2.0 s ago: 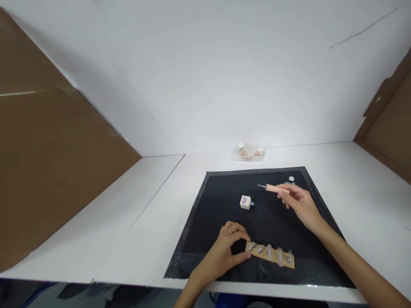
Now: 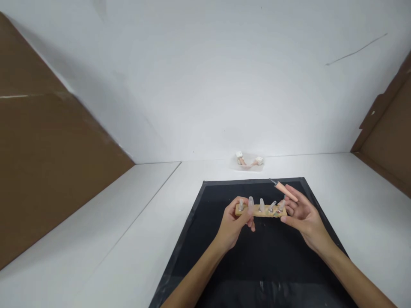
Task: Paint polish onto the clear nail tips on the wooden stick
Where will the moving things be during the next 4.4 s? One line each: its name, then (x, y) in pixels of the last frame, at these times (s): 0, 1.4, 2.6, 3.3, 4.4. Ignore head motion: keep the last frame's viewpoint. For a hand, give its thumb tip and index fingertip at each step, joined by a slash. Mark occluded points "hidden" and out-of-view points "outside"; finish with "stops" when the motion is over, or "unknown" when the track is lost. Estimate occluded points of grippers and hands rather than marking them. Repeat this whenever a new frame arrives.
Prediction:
peach-handled polish brush cap: (285, 191) (283, 212) (279, 216) (280, 212) (280, 211)
wooden stick with clear nail tips: (261, 210) (273, 233) (271, 232) (271, 232) (270, 225)
left hand: (254, 207)/(248, 208) (265, 228)/(264, 234) (267, 227)/(265, 233) (266, 227)/(265, 233) (266, 219)/(264, 229)
right hand: (281, 215)/(286, 186) (285, 209)/(284, 209) (274, 215)/(278, 223) (275, 214)/(277, 221) (275, 208)/(278, 216)

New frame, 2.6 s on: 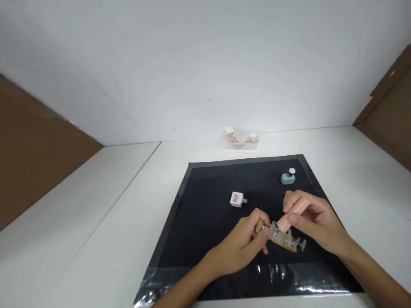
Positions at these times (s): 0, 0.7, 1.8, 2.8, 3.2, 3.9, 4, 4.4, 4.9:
peach-handled polish brush cap: (292, 216) (294, 211) (295, 209) (297, 206) (293, 208) (292, 209) (295, 205) (297, 214) (298, 212)
wooden stick with clear nail tips: (278, 236) (278, 235) (278, 230) (275, 231) (273, 228) (268, 210) (267, 210) (266, 211) (266, 214)
left hand: (270, 226)/(267, 232) (270, 226)/(267, 232) (270, 217)/(266, 227) (268, 223)/(265, 228) (266, 219)/(263, 225) (257, 213)/(260, 215) (258, 216)/(262, 216) (259, 216)/(263, 218) (266, 219)/(265, 224)
right hand: (284, 215)/(289, 225) (286, 213)/(289, 224) (288, 206)/(290, 215) (285, 205)/(291, 214) (288, 206)/(288, 213) (285, 212)/(285, 212) (287, 209)/(287, 210) (287, 214)/(289, 216) (288, 216)/(293, 219)

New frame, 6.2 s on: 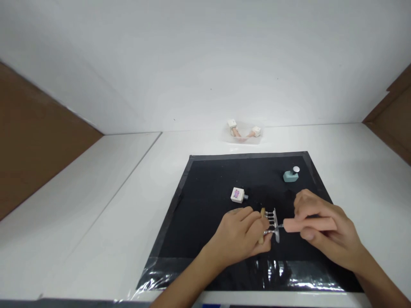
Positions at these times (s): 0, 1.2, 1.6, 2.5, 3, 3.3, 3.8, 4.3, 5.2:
peach-handled polish brush cap: (306, 224) (305, 221) (308, 225) (306, 231) (304, 229) (305, 222) (316, 211) (310, 229) (317, 230)
wooden stick with clear nail tips: (265, 224) (264, 228) (264, 227) (265, 222) (265, 223) (263, 225) (286, 266) (285, 282) (278, 280)
left hand: (267, 226)/(263, 233) (263, 231)/(261, 237) (264, 230)/(262, 237) (267, 228)/(265, 234) (268, 227)/(264, 234) (265, 229)/(263, 238) (274, 226)/(267, 231) (284, 235)/(275, 236) (280, 231)/(269, 237)
right hand: (296, 230)/(299, 231) (297, 227)/(296, 224) (299, 230)/(297, 227) (298, 244)/(301, 239) (294, 240)/(298, 235) (294, 229)/(297, 226) (321, 214)/(309, 210) (309, 233)/(304, 237) (311, 231)/(311, 240)

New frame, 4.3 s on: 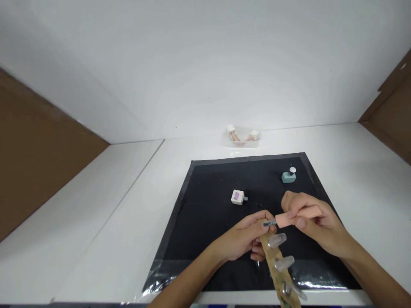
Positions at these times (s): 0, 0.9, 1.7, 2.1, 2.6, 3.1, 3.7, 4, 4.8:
peach-handled polish brush cap: (296, 216) (303, 217) (308, 214) (300, 215) (301, 218) (306, 221) (305, 225) (305, 219) (308, 219)
wooden stick with clear nail tips: (278, 265) (272, 264) (277, 268) (278, 267) (275, 266) (271, 265) (268, 264) (283, 267) (283, 254)
left hand: (275, 224)/(270, 229) (272, 221)/(265, 229) (275, 230)/(267, 233) (276, 229)/(268, 233) (273, 226)/(265, 231) (270, 224)/(263, 231) (267, 224)/(262, 230) (274, 234)/(266, 238) (272, 243)/(268, 244)
right hand: (295, 220)/(292, 224) (297, 219)/(297, 227) (300, 211)/(299, 223) (290, 209)/(295, 223) (294, 217)/(295, 227) (295, 220)/(298, 232) (294, 224)/(296, 235) (304, 219)/(300, 225) (302, 215)/(305, 229)

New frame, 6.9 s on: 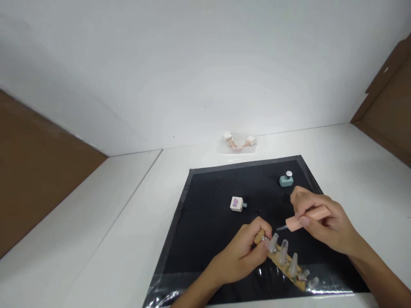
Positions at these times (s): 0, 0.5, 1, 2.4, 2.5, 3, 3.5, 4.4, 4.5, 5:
peach-handled polish brush cap: (304, 219) (305, 200) (301, 199) (287, 216) (287, 216) (285, 215) (281, 217) (282, 217) (282, 217) (297, 208)
wooden stick with clear nail tips: (284, 263) (287, 260) (290, 244) (283, 243) (283, 243) (283, 243) (283, 243) (283, 245) (283, 245) (279, 238)
left hand: (273, 241)/(267, 245) (266, 229)/(264, 237) (264, 243)/(273, 235) (269, 231)/(264, 231) (268, 231)/(264, 231) (267, 231)/(263, 231) (268, 231)/(264, 231) (267, 234)/(263, 233) (268, 235)/(263, 233) (265, 240)/(263, 235)
right hand: (295, 216)/(302, 225) (300, 194)/(299, 203) (305, 193)/(295, 198) (283, 219)/(280, 215) (282, 221)/(279, 216) (285, 222)/(279, 220) (290, 218)/(284, 226) (290, 221)/(290, 237) (291, 219)/(293, 237) (305, 209)/(302, 205)

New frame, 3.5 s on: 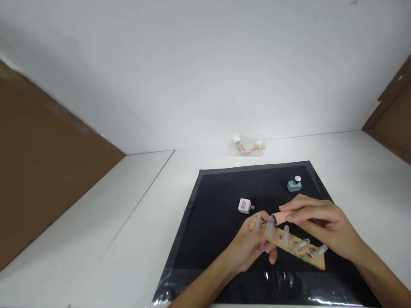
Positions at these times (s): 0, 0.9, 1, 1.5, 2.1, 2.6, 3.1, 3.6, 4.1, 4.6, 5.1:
peach-handled polish brush cap: (285, 216) (286, 218) (286, 217) (300, 209) (314, 224) (303, 233) (302, 234) (300, 235) (301, 235) (303, 238) (304, 239)
wooden stick with clear nail tips: (286, 242) (286, 243) (286, 243) (283, 237) (262, 220) (264, 215) (263, 214) (263, 214) (266, 217) (272, 220) (273, 221)
left hand: (273, 229)/(269, 230) (272, 232)/(268, 232) (272, 233)/(268, 231) (270, 237)/(268, 234) (263, 231)/(262, 235) (264, 226)/(265, 229) (264, 226)/(265, 229) (264, 224)/(263, 226) (267, 227)/(265, 229) (268, 227)/(265, 229) (268, 230)/(265, 231)
right hand: (294, 218)/(287, 225) (294, 221)/(293, 236) (294, 219)/(295, 235) (307, 211)/(304, 207) (303, 226)/(309, 224) (300, 231)/(292, 229) (301, 231)/(289, 229) (301, 232)/(286, 231) (300, 231)/(289, 232) (304, 233)/(289, 232) (303, 234)/(289, 233)

